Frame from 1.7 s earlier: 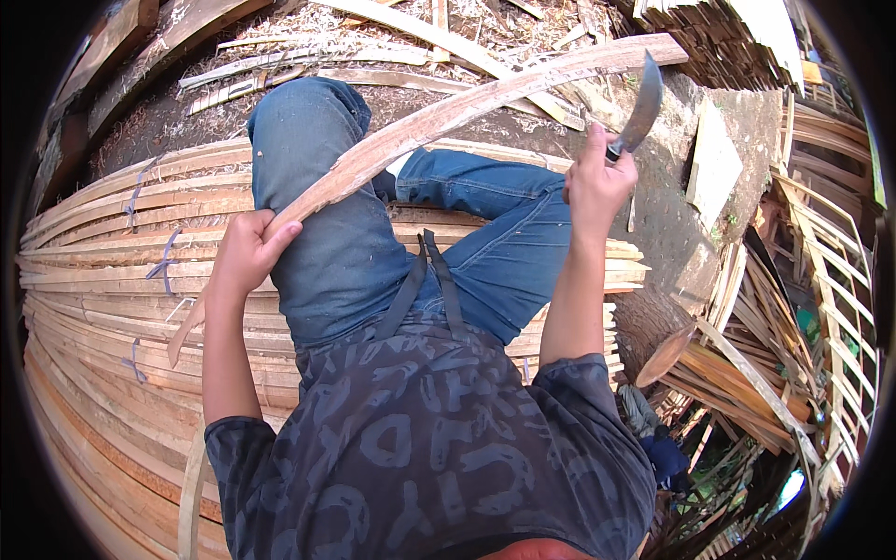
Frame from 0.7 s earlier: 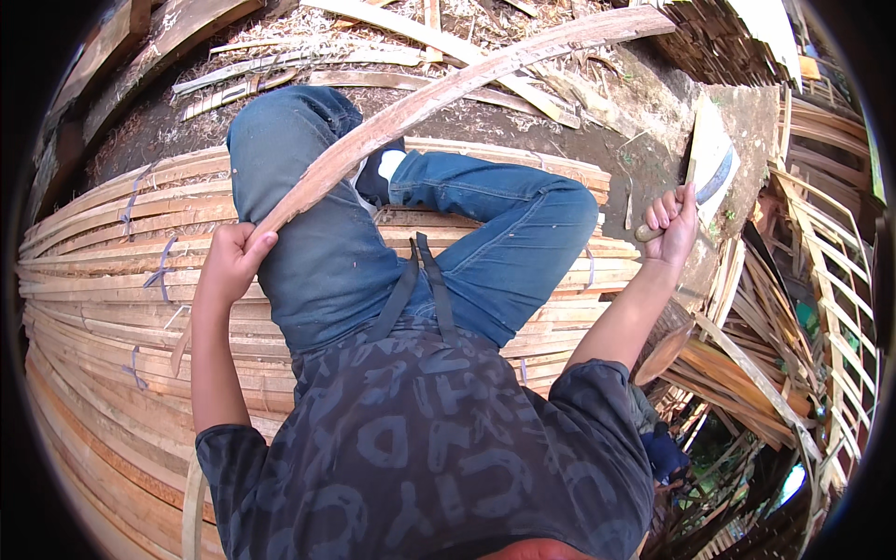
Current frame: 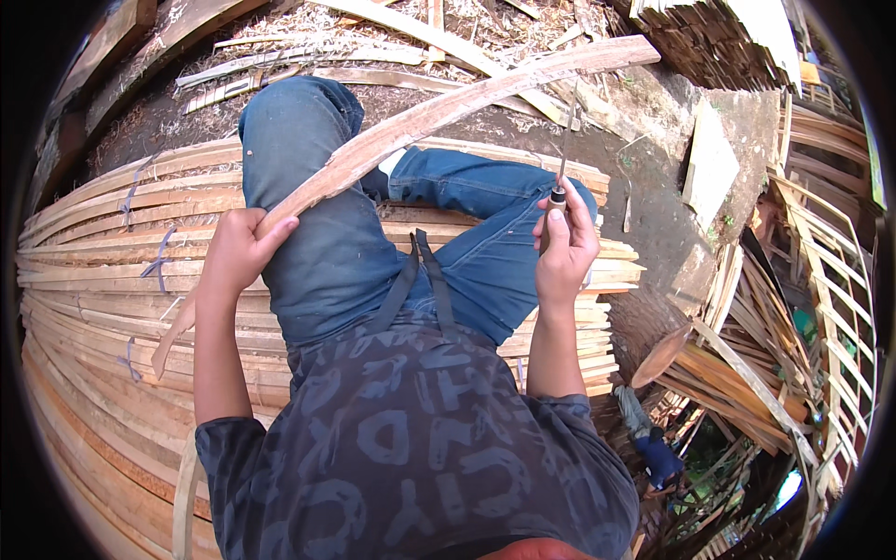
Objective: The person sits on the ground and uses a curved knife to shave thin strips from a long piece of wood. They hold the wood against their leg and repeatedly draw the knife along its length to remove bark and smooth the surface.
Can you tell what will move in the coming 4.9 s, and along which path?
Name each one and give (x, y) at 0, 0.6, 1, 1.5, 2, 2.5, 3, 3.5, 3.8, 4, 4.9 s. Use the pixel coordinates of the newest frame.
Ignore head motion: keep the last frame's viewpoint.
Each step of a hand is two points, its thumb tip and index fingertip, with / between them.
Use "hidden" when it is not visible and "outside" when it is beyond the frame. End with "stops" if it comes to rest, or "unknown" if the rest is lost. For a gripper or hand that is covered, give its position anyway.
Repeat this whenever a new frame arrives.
long carved wooden slat: (370, 148) (370, 153) (368, 156) (365, 167) (374, 164) (364, 163) (363, 168) (362, 168) (366, 165) (373, 164) (374, 164)
curved knife: (564, 157) (527, 137) (479, 143) (474, 145) (538, 119) (479, 139) (457, 133) (437, 141) (480, 115) (526, 104) (531, 107)
left hand: (293, 221)/(257, 245) (303, 234)/(260, 245) (301, 237)/(266, 252) (301, 240)/(268, 260) (304, 238)/(268, 260) (305, 246)/(267, 261) (307, 244)/(286, 253) stops
right hand: (544, 209)/(560, 177) (519, 186)/(535, 160) (491, 173)/(503, 155) (487, 170)/(499, 160) (550, 145)/(562, 141) (483, 168)/(494, 164) (459, 162)/(478, 168) (442, 166)/(464, 166) (482, 141)/(502, 149) (529, 129)/(546, 142) (532, 131)/(548, 141)

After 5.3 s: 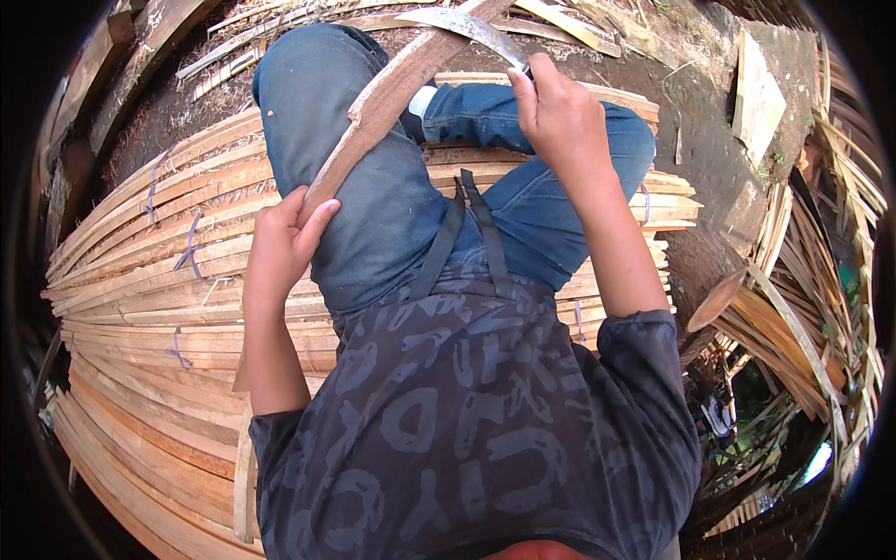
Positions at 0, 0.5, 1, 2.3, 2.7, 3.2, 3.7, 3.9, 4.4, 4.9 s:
long carved wooden slat: (378, 108) (384, 101) (385, 105) (386, 127) (392, 124) (404, 123) (398, 122) (395, 119) (385, 124) (386, 127)
curved knife: (504, 48) (564, 12) (693, 34) (528, 29) (577, 15) (597, 10) (504, 67) (499, 64) (682, 48) (502, 109)
left hand: (334, 203)/(310, 222) (338, 200)/(316, 219) (328, 198)/(315, 212) (337, 223)/(329, 240) (341, 220)/(334, 232) (343, 219)/(331, 236) (344, 215)/(333, 232) (344, 216)/(334, 232) (339, 218)/(327, 239) (328, 223)/(305, 238)
right hand: (510, 76)/(535, 81) (567, 41)/(586, 51) (688, 46)/(688, 59) (541, 49)/(559, 54) (583, 36)/(602, 45) (598, 26)/(624, 40) (511, 90)/(544, 85) (509, 89)/(540, 82) (676, 74)/(678, 88) (504, 144)/(513, 134)

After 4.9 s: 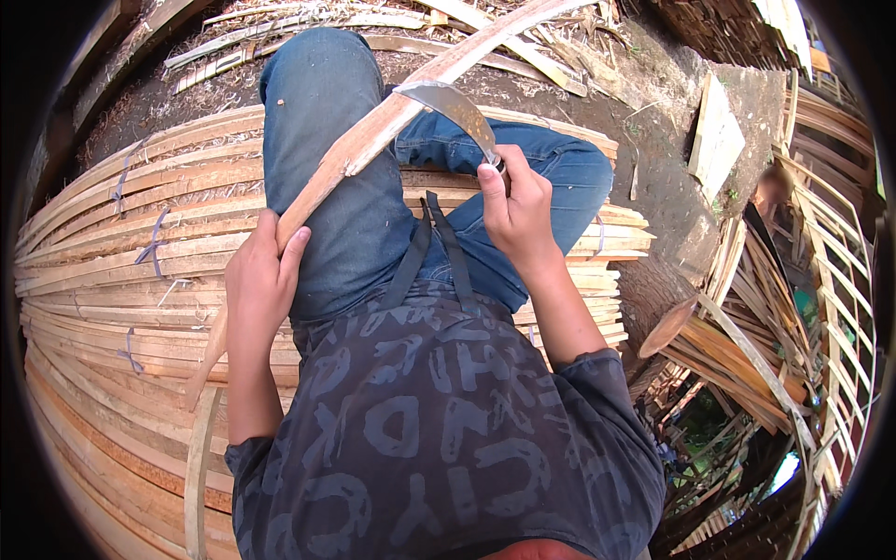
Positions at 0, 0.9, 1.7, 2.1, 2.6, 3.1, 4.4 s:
long carved wooden slat: (368, 139) (374, 131) (368, 131) (368, 132) (362, 131) (368, 131) (383, 85)
curved knife: (479, 132) (532, 75) (548, 74) (488, 96) (707, 111) (473, 111) (523, 107)
left hand: (302, 226)/(277, 239) (315, 215)/(285, 216) (316, 210)/(286, 207) (317, 211)/(285, 210) (313, 210)/(281, 207) (318, 204)/(281, 218) (312, 175)/(276, 200)
right hand: (478, 164)/(487, 156) (536, 100)/(561, 107) (544, 106)/(552, 125) (489, 129)/(516, 130) (700, 123)/(685, 142) (477, 138)/(501, 153) (503, 118)/(497, 141)

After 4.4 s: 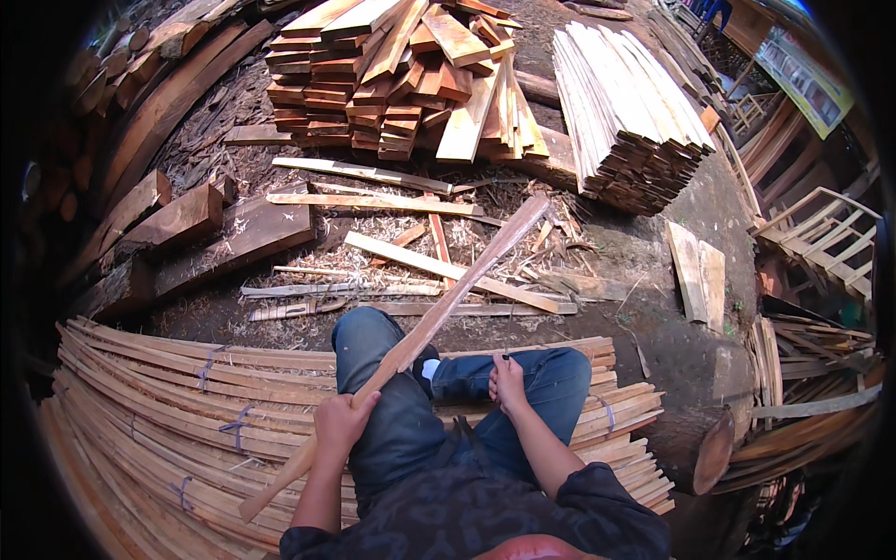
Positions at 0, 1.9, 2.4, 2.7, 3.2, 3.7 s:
long carved wooden slat: (416, 342) (422, 368) (422, 355) (428, 353) (429, 348) (422, 350)
curved knife: (508, 340) (508, 327) (507, 294) (488, 334) (476, 349) (599, 291)
right hand: (497, 352)/(497, 369) (465, 339)/(483, 347) (467, 319)/(485, 326) (485, 356)/(484, 364) (486, 362)/(505, 361) (599, 307)/(610, 320)

